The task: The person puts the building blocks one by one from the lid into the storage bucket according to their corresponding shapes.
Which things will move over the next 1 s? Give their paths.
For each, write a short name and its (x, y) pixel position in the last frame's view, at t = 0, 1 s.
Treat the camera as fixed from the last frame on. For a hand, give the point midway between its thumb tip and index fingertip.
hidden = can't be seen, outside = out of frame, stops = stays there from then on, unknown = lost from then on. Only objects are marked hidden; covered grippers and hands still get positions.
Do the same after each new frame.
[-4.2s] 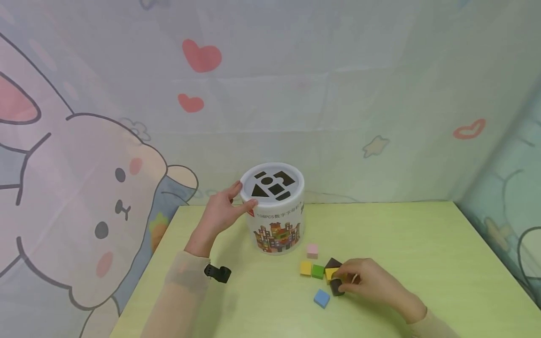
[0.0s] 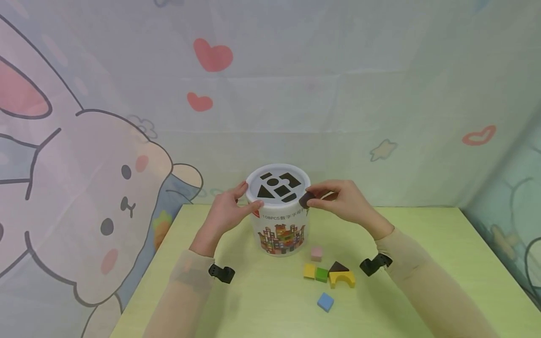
dark brown cube block: (307, 200) (287, 181)
right hand: (304, 196) (283, 178)

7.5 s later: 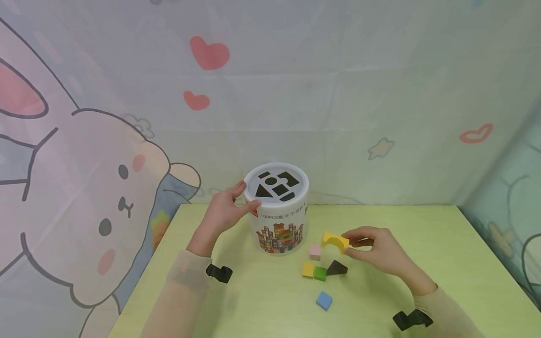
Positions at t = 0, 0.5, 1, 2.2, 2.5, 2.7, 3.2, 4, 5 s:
yellow arch block: (336, 241) (332, 211) (323, 194) (297, 173) (291, 170) (290, 170) (288, 169) (287, 172) hidden
right hand: (337, 240) (333, 215) (325, 200) (299, 179) (292, 175) stops

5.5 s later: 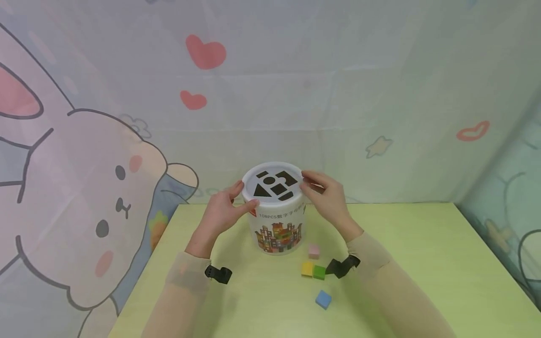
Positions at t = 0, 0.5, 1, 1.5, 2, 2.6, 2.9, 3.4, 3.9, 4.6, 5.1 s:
dark brown triangular block: (333, 268) (333, 268) (334, 265) (337, 264) (339, 261) (339, 260) (340, 261) (340, 261) (340, 259) (331, 222) (301, 201)
right hand: (298, 179) (312, 213) (326, 257) (326, 255) (329, 260) (334, 258) (334, 257) (335, 258) (334, 255) (325, 219) (299, 200)

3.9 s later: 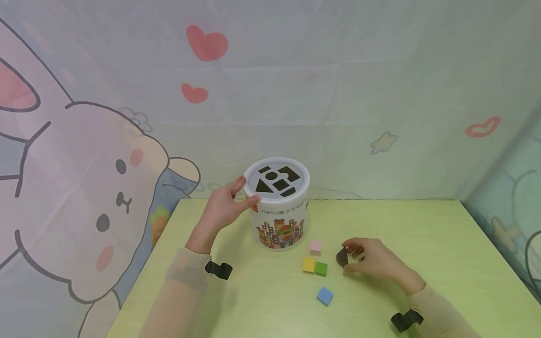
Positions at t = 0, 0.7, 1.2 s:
dark brown triangular block: (342, 257) (334, 221) (304, 199)
right hand: (336, 252) (328, 217) (302, 197)

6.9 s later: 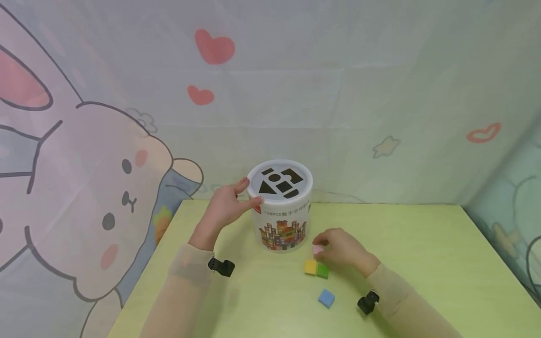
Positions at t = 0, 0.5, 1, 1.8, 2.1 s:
pink cube block: (319, 250) (320, 250) (318, 246) (318, 216) (311, 204)
right hand: (310, 245) (313, 244) (312, 240) (313, 213) (309, 201)

